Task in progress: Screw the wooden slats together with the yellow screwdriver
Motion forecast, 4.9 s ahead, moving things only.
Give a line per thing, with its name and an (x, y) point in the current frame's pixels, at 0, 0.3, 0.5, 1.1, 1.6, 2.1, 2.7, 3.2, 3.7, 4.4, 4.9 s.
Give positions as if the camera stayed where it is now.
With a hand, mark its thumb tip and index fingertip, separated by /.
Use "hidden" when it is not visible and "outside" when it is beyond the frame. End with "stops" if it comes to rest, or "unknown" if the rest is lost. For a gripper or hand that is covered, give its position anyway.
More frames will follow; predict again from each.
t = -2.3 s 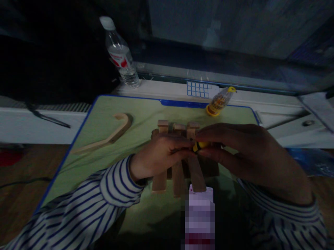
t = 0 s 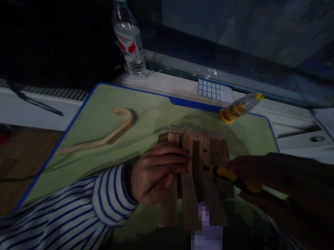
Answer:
yellow and black screwdriver: hidden hidden hidden (239, 173) (242, 169) (245, 184) (239, 177) (238, 176) (248, 173) (245, 174) (244, 179)
left hand: (172, 180)/(192, 171) (173, 179)/(192, 172) (172, 180)/(192, 172) (173, 179)/(192, 172) (214, 178)/(213, 159) (217, 175)/(220, 165) (214, 172)/(220, 172) (213, 172)/(217, 172) (214, 171)/(213, 164) (210, 168)/(213, 167) (211, 171)/(215, 167)

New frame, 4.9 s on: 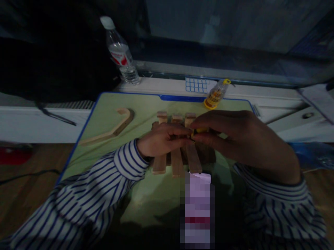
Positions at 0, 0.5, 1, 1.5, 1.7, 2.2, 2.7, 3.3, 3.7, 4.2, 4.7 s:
right hand: (198, 141)/(188, 131) (199, 141)/(185, 121) (200, 140)/(183, 126) (197, 139)/(188, 132) (196, 142)/(183, 128) (200, 140)/(184, 124) (200, 134)/(187, 124) (197, 135)/(189, 130) (199, 138)/(180, 126) (197, 134)/(184, 128) (194, 137)/(187, 133)

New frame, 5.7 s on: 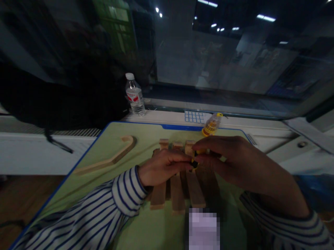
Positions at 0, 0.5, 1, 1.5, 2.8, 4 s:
right hand: (198, 159)/(195, 160) (199, 164)/(184, 148) (201, 157)/(186, 152) (199, 157)/(191, 154) (200, 158)/(188, 154) (204, 161)/(185, 153)

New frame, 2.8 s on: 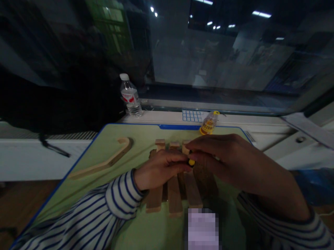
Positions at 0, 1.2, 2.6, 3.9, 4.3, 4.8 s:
right hand: (196, 158)/(184, 154) (199, 160)/(179, 154) (199, 159)/(177, 150) (200, 160)/(186, 159) (198, 160)/(190, 159) (193, 161)/(190, 161)

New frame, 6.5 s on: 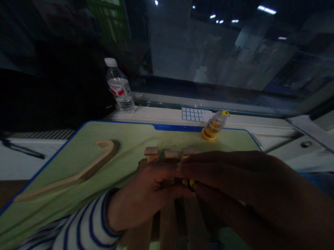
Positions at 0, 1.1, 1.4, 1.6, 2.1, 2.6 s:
yellow and black screwdriver: (193, 183) (195, 187) (199, 190) stops
left hand: (194, 191)/(203, 187) (193, 190)/(195, 181) (191, 189)/(191, 180) (190, 188)/(193, 181) (192, 189)/(198, 183) (192, 192)/(192, 179)
right hand: (205, 195)/(174, 175) (199, 201)/(175, 185) (211, 195)/(183, 185) (216, 187)/(186, 183) (212, 180)/(196, 184) (205, 189)/(187, 179)

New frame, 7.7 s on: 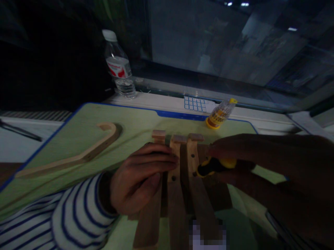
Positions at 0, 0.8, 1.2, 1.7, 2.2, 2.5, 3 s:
right hand: (226, 167)/(203, 152) (218, 172)/(199, 158) (228, 175)/(196, 149) (228, 172)/(197, 158) (220, 172)/(205, 168) (219, 174)/(206, 169) (216, 176)/(208, 163)

